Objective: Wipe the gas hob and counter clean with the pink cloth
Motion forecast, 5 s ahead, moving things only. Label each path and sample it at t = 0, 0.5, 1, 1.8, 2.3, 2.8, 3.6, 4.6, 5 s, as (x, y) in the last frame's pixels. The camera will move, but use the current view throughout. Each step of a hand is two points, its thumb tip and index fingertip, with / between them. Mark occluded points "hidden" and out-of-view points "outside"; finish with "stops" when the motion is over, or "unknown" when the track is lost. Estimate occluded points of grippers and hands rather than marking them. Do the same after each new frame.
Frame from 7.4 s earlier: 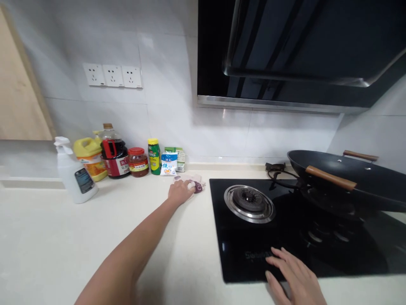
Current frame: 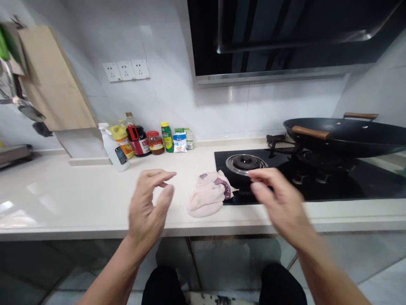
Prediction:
pink cloth with purple stripe: (211, 193) (204, 197) (267, 197) (191, 209) (248, 214) (365, 208) (232, 194) (177, 220) (221, 229)
left hand: (169, 189)/(173, 178) (173, 198)/(174, 193) (177, 205)/(176, 199) (172, 199)/(175, 196) (173, 199)/(174, 196) (174, 200)/(174, 196) (175, 203)/(176, 198) (170, 200)/(173, 192) (173, 201)/(174, 195)
right hand: (250, 189)/(244, 176) (186, 213)/(191, 201) (258, 201)/(260, 195) (172, 224)/(181, 207) (237, 225)/(237, 209) (328, 195)/(344, 196) (241, 179)/(232, 178) (167, 224)/(169, 210) (230, 224)/(231, 214)

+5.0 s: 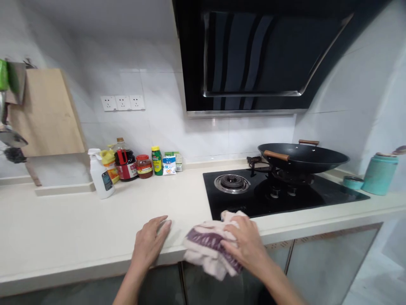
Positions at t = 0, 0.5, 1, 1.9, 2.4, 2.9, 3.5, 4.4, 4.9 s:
pink cloth with purple stripe: (217, 246) (307, 212) (194, 238) (223, 229) (149, 242) (115, 238) (191, 236) (194, 208) (172, 236)
left hand: (168, 224)/(168, 219) (170, 226)/(168, 220) (171, 225)/(169, 220) (242, 244)/(235, 220) (161, 238)/(158, 224) (144, 223)/(134, 212) (201, 235)/(196, 220) (207, 199)/(199, 194) (184, 229)/(184, 213)
right hand: (224, 241)/(224, 232) (308, 206)/(311, 205) (197, 235)/(200, 226) (254, 210)/(253, 206) stops

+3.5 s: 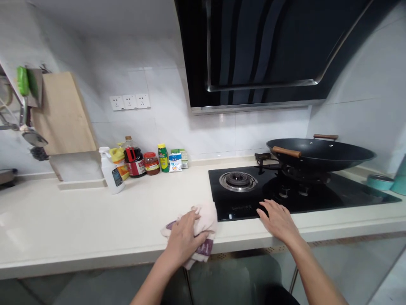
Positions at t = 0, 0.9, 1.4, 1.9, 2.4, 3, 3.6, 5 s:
pink cloth with purple stripe: (193, 232) (198, 204) (175, 232) (139, 214) (202, 208) (135, 226) (130, 242) (120, 254)
left hand: (203, 232)/(199, 217) (211, 196)/(203, 191) (186, 225)/(187, 210) (157, 201)/(148, 194) (213, 205)/(208, 191) (150, 214)/(142, 206) (147, 226)/(135, 223) (125, 248)/(117, 238)

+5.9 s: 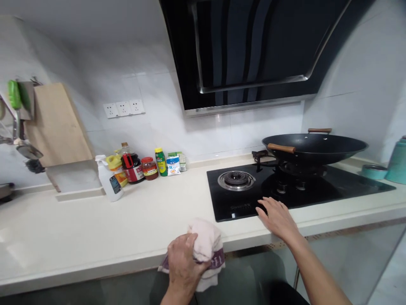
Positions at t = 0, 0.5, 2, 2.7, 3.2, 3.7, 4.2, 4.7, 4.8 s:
pink cloth with purple stripe: (200, 253) (147, 259) (212, 233) (205, 233) (220, 224) (213, 222) (208, 199) (200, 195) (199, 208)
left hand: (204, 250)/(195, 237) (149, 251)/(138, 244) (211, 213)/(205, 211) (204, 205)/(201, 206) (195, 202)/(190, 199) (185, 193)/(186, 195) (188, 193)/(188, 191) (183, 187)/(183, 186) (182, 187)/(183, 187)
right hand: (259, 208)/(259, 202) (259, 208)/(258, 202) (257, 208)/(254, 203) (223, 218)/(213, 204) (240, 207)/(232, 207) (194, 222)/(193, 208) (196, 194)/(194, 188) (189, 191)/(186, 187) (183, 204)/(179, 199)

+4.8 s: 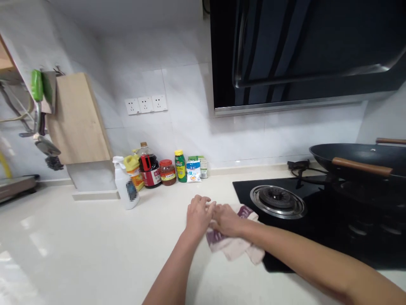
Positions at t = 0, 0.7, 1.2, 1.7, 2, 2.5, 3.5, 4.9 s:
pink cloth with purple stripe: (232, 233) (254, 230) (243, 207) (294, 263) (292, 228) (281, 248) (321, 243) (370, 271)
left hand: (211, 203)/(211, 202) (215, 211)/(214, 215) (215, 211)/(214, 212) (220, 214)/(218, 218) (221, 213)/(219, 218) stops
right hand: (211, 225)/(205, 216) (239, 215)/(238, 210) (234, 199)/(232, 195) (277, 247)/(272, 245) (280, 213)/(272, 208) (260, 237)/(248, 227) (289, 230)/(288, 225) (333, 251)/(327, 244)

